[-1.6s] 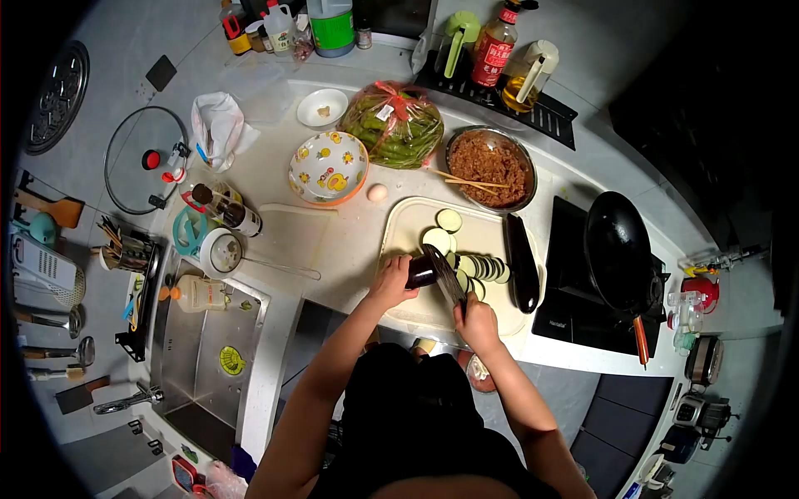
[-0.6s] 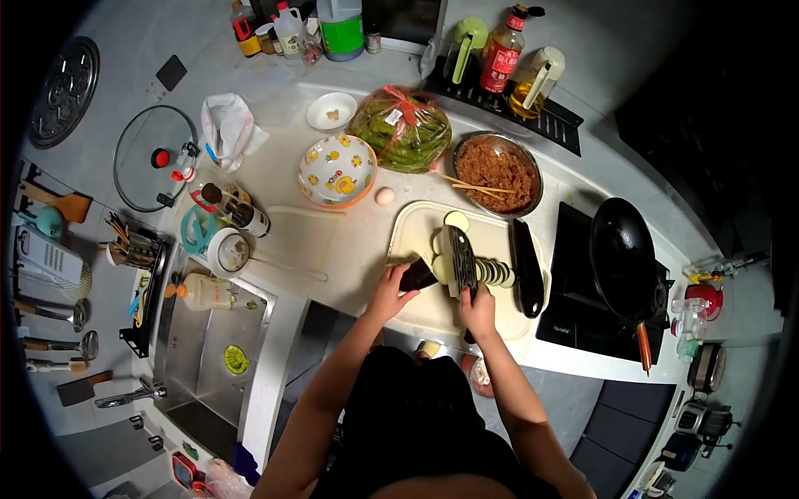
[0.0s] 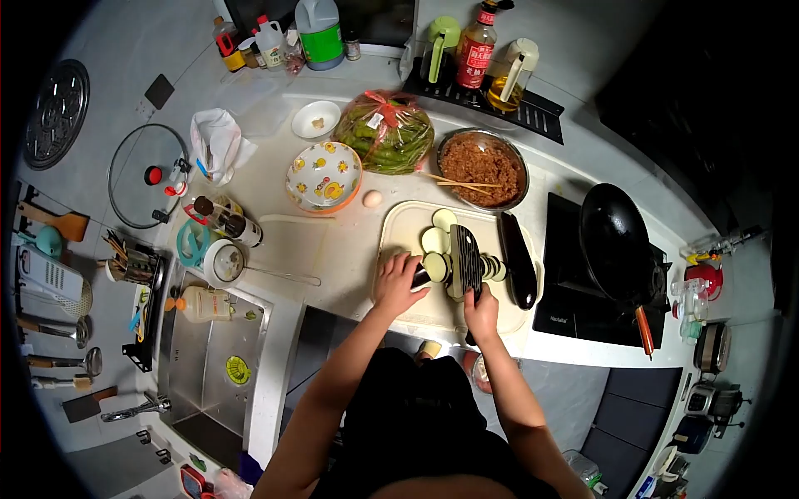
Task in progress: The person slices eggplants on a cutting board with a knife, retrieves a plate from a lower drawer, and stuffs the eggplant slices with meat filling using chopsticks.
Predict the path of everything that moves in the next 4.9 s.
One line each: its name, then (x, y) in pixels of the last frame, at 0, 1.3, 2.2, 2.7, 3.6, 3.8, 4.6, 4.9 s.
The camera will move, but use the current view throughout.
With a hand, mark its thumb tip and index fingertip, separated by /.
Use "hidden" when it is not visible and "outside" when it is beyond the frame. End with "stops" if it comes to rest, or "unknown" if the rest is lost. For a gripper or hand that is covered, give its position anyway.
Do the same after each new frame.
cleaver with patterned blade: (466, 262) (440, 281) (420, 262) (478, 262) (478, 268) (474, 269) (459, 267) (446, 275)
cut eggplant piece: (417, 276) (413, 278) (409, 279) (411, 273) (411, 273) (411, 273) (408, 260) (409, 275)
round eggplant slice: hidden hidden hidden (434, 269) (431, 262) (414, 235) (407, 226) (407, 226)
left hand: (423, 288)/(415, 256) (415, 294)/(403, 264) (416, 294)/(399, 266) (427, 279)/(437, 250) (426, 265)/(417, 252) (414, 241)/(407, 235) (417, 275)/(403, 246) (413, 284)/(401, 260)
right hand: (470, 289)/(474, 294) (455, 307)/(464, 308) (431, 290)/(439, 290) (478, 288)/(475, 292) (477, 293)/(474, 299) (475, 294)/(473, 299) (463, 292)/(462, 297) (454, 301)/(462, 305)

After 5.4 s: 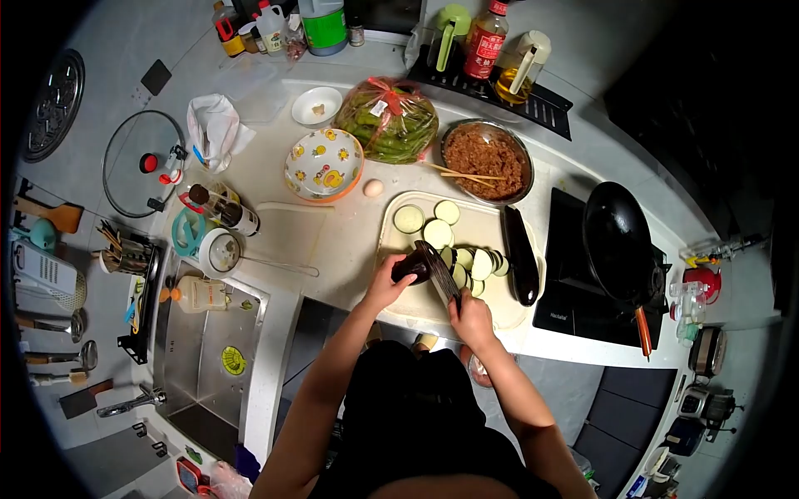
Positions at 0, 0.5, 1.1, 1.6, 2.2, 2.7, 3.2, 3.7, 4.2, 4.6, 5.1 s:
cleaver with patterned blade: (438, 274) (424, 252) (425, 255) (435, 267) (427, 260) (423, 257) (442, 258) (435, 274) (423, 260) (418, 256) (430, 272)
right hand: (452, 299)/(461, 302) (435, 277)/(445, 279) (432, 281)/(441, 282) (449, 295)/(458, 297) (437, 289)/(447, 291) (428, 283)/(437, 284) (453, 285)/(460, 289) (447, 299)/(458, 302) (434, 288)/(445, 287) (430, 286)/(441, 286) (443, 299)/(454, 301)

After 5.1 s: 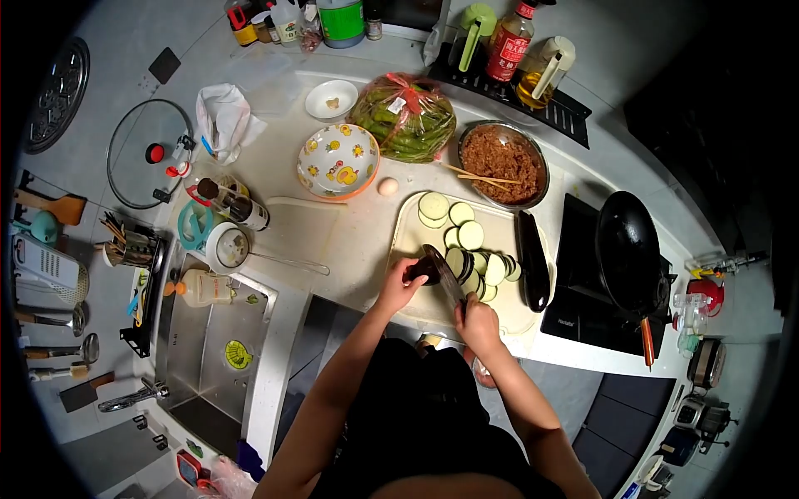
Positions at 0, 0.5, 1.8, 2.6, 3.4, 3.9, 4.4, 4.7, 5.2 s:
cleaver with patterned blade: (446, 277) (426, 255) (439, 261) (446, 268) (427, 254) (449, 272) (445, 276) (434, 258) (431, 258)
right hand: (457, 304)/(469, 306) (435, 285)/(445, 287) (449, 286)/(459, 287) (454, 295)/(465, 299) (436, 281)/(446, 283) (463, 299)/(470, 299) (461, 301)/(470, 302) (446, 283)/(456, 284) (443, 286)/(453, 287)

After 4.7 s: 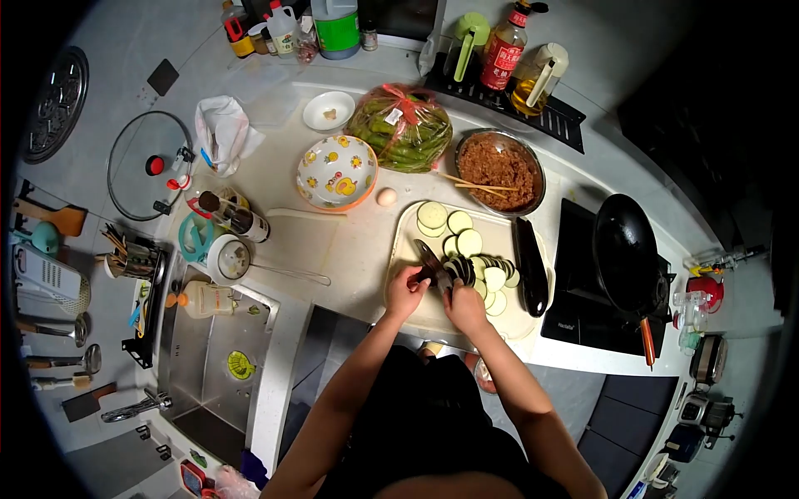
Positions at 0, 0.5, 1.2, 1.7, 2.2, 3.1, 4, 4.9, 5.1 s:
cleaver with patterned blade: (433, 267) (431, 267) (446, 285) (441, 277) (428, 256) (454, 278) (444, 276) (441, 270) (445, 277)
right hand: (446, 291)/(456, 292) (443, 294)/(453, 294) (461, 312)/(469, 312) (455, 301)/(464, 303) (438, 283)/(447, 284) (463, 306)/(471, 309) (452, 304)/(460, 305) stops

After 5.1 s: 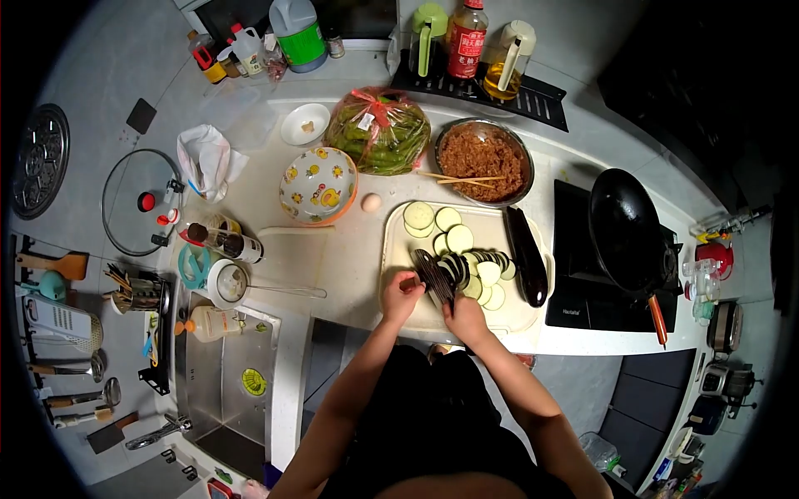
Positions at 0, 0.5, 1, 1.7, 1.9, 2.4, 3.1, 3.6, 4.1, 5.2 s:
cleaver with patterned blade: (434, 278) (422, 267) (468, 268) (522, 271) (533, 271) (532, 278) (525, 264) (517, 267) (501, 276) (336, 180)
cut eggplant piece: (412, 286) (411, 283) (411, 283) (419, 253) stops
bunch of eggplant slices: (473, 266) (473, 266) (473, 266) (469, 266) (468, 260) (475, 261) (480, 263) (475, 262) (477, 259) (321, 181)
left hand: (423, 284)/(414, 275) (421, 285)/(413, 275) (406, 286)/(407, 271) (458, 291)/(470, 278) (459, 276)/(473, 259) (467, 277)/(469, 242) (487, 293)/(477, 249) (482, 292)/(467, 250) (487, 288)/(468, 247) (326, 197)/(304, 165)
right hand: (444, 301)/(453, 301) (434, 293)/(443, 295) (471, 296)/(471, 299) (520, 299)/(518, 304) (529, 300)/(528, 305) (531, 301)/(538, 303) (528, 285)/(527, 286) (513, 289)/(513, 290) (503, 293)/(503, 291) (339, 199)/(340, 204)

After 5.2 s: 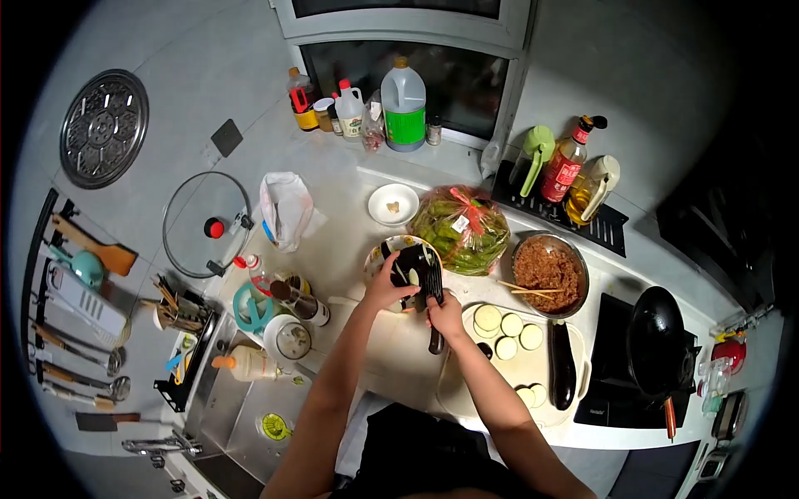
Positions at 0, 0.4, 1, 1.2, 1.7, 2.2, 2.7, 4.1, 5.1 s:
cleaver with patterned blade: (431, 277) (445, 282) (516, 338) (551, 362) (558, 364) (559, 363) (556, 363) (538, 362) (438, 284)
stack of eggplant slices: (506, 331) (506, 331) (506, 331) (503, 327) (509, 329) (523, 331) (512, 337) (514, 351) (402, 265)
left hand: (416, 289)/(398, 252) (403, 276)/(398, 262) (502, 346)/(506, 332) (509, 335)/(503, 314) (522, 329)/(510, 311) (538, 336)/(530, 323) (524, 335)/(507, 334) (520, 353)/(507, 335) (395, 270)/(374, 259)
right hand: (431, 296)/(430, 300) (442, 299)/(443, 306) (513, 359)/(510, 363) (544, 380)/(541, 385) (552, 383)/(550, 385) (554, 380)/(552, 384) (551, 380)/(549, 384) (533, 381)/(530, 383) (435, 304)/(435, 307)

